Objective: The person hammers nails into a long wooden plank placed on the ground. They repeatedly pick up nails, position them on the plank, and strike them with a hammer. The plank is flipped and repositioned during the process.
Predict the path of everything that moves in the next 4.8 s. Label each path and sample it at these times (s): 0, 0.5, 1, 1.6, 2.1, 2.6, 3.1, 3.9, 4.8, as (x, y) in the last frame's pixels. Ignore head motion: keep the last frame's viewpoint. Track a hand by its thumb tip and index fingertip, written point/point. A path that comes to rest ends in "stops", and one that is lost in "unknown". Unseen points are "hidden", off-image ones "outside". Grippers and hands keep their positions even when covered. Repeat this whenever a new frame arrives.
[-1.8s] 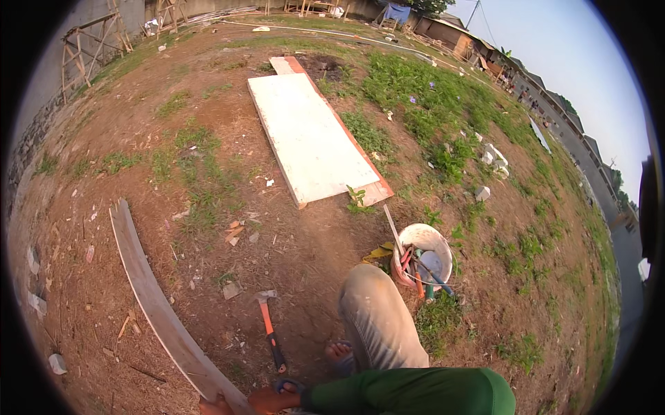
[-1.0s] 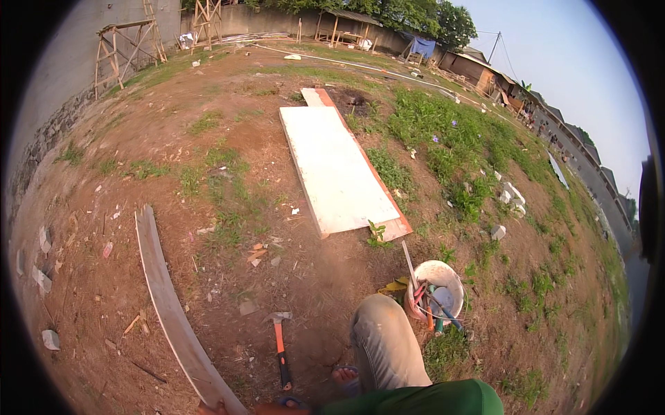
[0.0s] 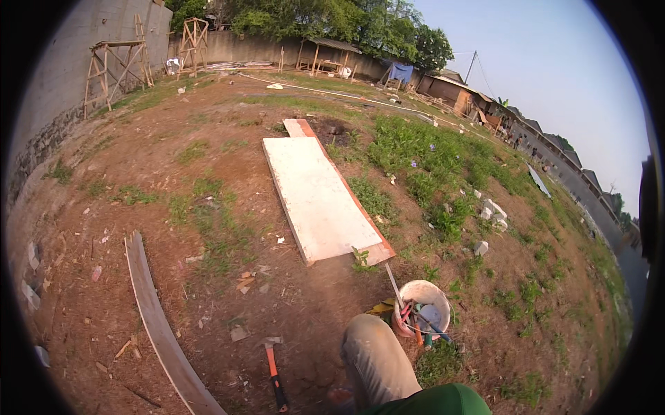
long wooden plank: (166, 348) (167, 351) (171, 353) (172, 356) (173, 361) (169, 362) (166, 358) (202, 402) (205, 395)
metal nail: hidden hidden hidden hidden (192, 405) (189, 407) (191, 407) (197, 402) (219, 388)
right hand: outside outside outside outside outside outside outside (218, 389)/(215, 380) (229, 387)/(228, 385)

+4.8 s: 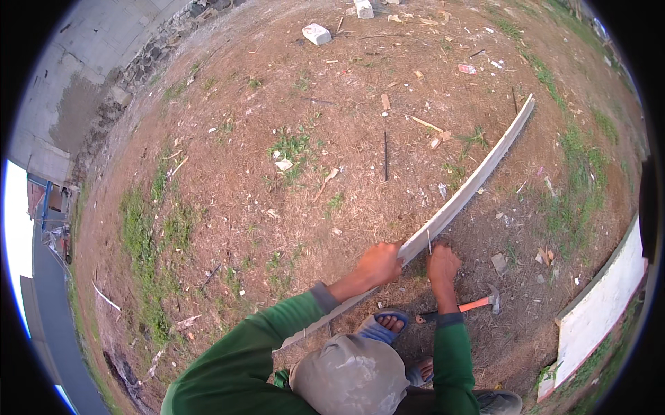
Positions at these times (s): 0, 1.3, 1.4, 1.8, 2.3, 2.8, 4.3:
long wooden plank: (426, 234) (440, 241) (444, 244) (447, 240) (425, 224) (428, 225) (417, 249)
metal nail: (429, 242) hidden hidden hidden (464, 292) hidden hidden
left hand: (399, 263)/(397, 250) (409, 277)/(412, 261) (416, 285)/(417, 266) (416, 286)/(416, 265) (395, 254)/(397, 241) (396, 257)/(399, 245) (442, 231)/(431, 221)
right hand: (433, 253)/(434, 251) (435, 250)/(432, 269) (443, 258)/(436, 276) (442, 260)/(445, 274) (463, 300)/(462, 302) outside (416, 275)/(413, 278)

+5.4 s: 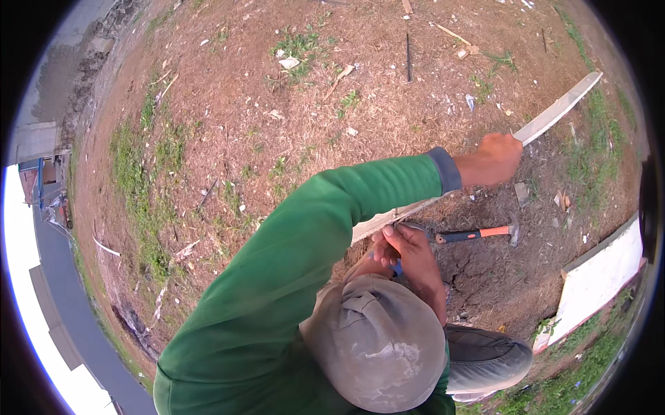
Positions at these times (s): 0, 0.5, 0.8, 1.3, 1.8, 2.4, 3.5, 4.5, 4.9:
long wooden plank: (462, 174) (447, 152) (449, 148) (449, 150) (449, 151) (461, 137) (481, 150) (511, 120) (507, 136)
metal nail: hidden hidden (443, 150) (442, 156) (439, 163) (430, 151) (439, 183) hidden hidden
left hand: (502, 164)/(501, 158) (459, 154)/(448, 122) (406, 170)/(413, 153) (412, 169)/(417, 155) (411, 167)/(415, 154) (407, 157)/(409, 144) (413, 186)/(416, 167) (489, 129)/(486, 118) (491, 150)/(489, 138)
right hand: (386, 226)/(376, 238) (447, 150)/(432, 163) (439, 155)/(425, 169) (437, 165)/(424, 179) (436, 168)/(423, 179) (427, 161)/(420, 170) (433, 201)/(427, 204) (517, 246)/(522, 239) (424, 175)/(422, 175)

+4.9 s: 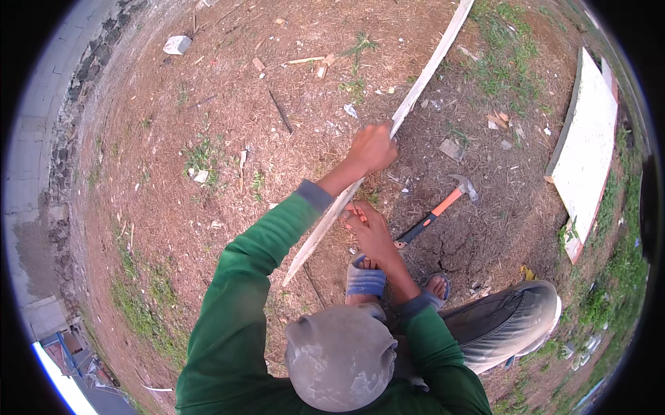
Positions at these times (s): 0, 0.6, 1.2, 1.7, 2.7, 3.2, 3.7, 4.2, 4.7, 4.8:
long wooden plank: (400, 116) (402, 125) (399, 121) (390, 123) (363, 117) (360, 101) (378, 101) (377, 107) (380, 96) (374, 99)
metal nail: hidden hidden (361, 209) (351, 202) (344, 206) (339, 204) (340, 204) (343, 205) (345, 206) hidden
metal nail: hidden hidden hidden hidden (321, 185) (294, 169) (324, 191) (325, 193) (311, 184) (304, 180)
left hand: (394, 141)/(387, 130) (403, 152)/(398, 134) (395, 145)/(393, 138) (385, 137)/(383, 133) (360, 119)/(352, 114) (340, 115)/(334, 115) (363, 123)/(350, 105) (364, 126)/(348, 109) (357, 122)/(350, 113) (350, 121)/(346, 114)
right hand: (342, 212)/(345, 210) (360, 209)/(367, 224) (363, 217)/(365, 225) (349, 218)/(353, 217) (342, 212)/(346, 223) (336, 211)/(342, 221) (340, 215)/(344, 221) (346, 235)/(351, 235) (355, 223)/(359, 228) (380, 213)/(383, 218)

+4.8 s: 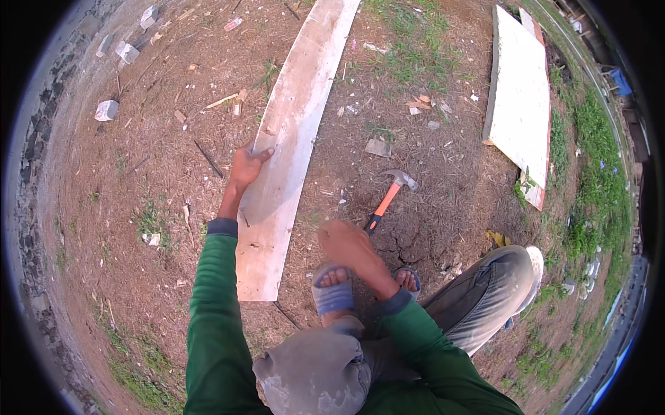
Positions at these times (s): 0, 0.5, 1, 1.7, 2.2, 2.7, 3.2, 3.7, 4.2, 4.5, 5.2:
long wooden plank: (291, 122) (293, 128) (328, 148) (343, 142) (336, 140) (327, 147) (327, 139) (312, 137) (324, 153) (328, 153) (303, 135)
left hand: (273, 150)/(268, 145) (269, 158)/(270, 151) (333, 178)/(322, 148) (352, 186)/(337, 152) (343, 181)/(332, 149) (330, 176)/(323, 149) (325, 176)/(318, 152) (304, 163)/(297, 149) (312, 265)/(296, 244) (314, 262)/(301, 244) (287, 257)/(279, 249)
right hand: (322, 231)/(327, 234) (558, 256)/(558, 267) (308, 245)/(319, 238) (332, 236)/(339, 249) (328, 236)/(334, 248) (325, 240)/(334, 249) (320, 250)/(326, 255) (290, 238)/(288, 235) (314, 199)/(321, 208) (321, 201)/(326, 205) (289, 200)/(290, 205)

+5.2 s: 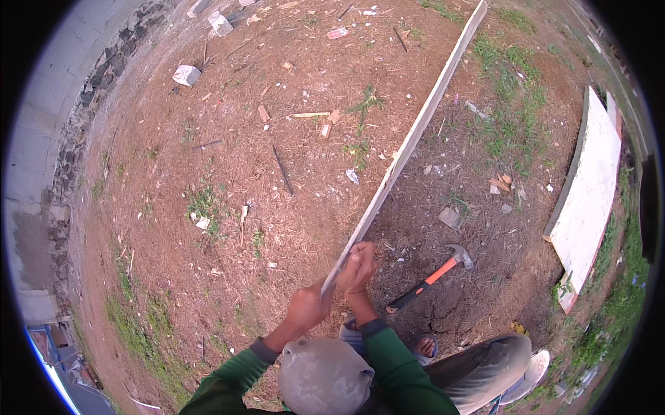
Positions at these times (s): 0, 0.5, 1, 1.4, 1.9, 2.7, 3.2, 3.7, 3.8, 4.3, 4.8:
long wooden plank: (387, 185) (410, 161) (425, 167) (421, 189) (429, 191) (429, 190) (408, 191) (414, 185) (410, 191) (407, 194) (395, 185)
left hand: (331, 292)/(326, 282) (334, 286)/(332, 273) (350, 290)/(347, 273) (360, 296)/(353, 276) (381, 294)/(367, 272) (384, 289)/(368, 266) (352, 280)/(350, 271) (351, 286)/(353, 274) (351, 284)/(352, 272) (348, 283)/(349, 272) (339, 276)/(337, 268)
right hand: (356, 250)/(353, 250) (349, 276)/(351, 282) (364, 286)/(365, 290) (375, 289)/(376, 298) (383, 281)/(384, 299) (385, 279)/(383, 294) (362, 279)/(367, 285) (365, 291)/(368, 296) (367, 288)/(369, 294) (366, 299)/(367, 295) (365, 274)/(371, 271)

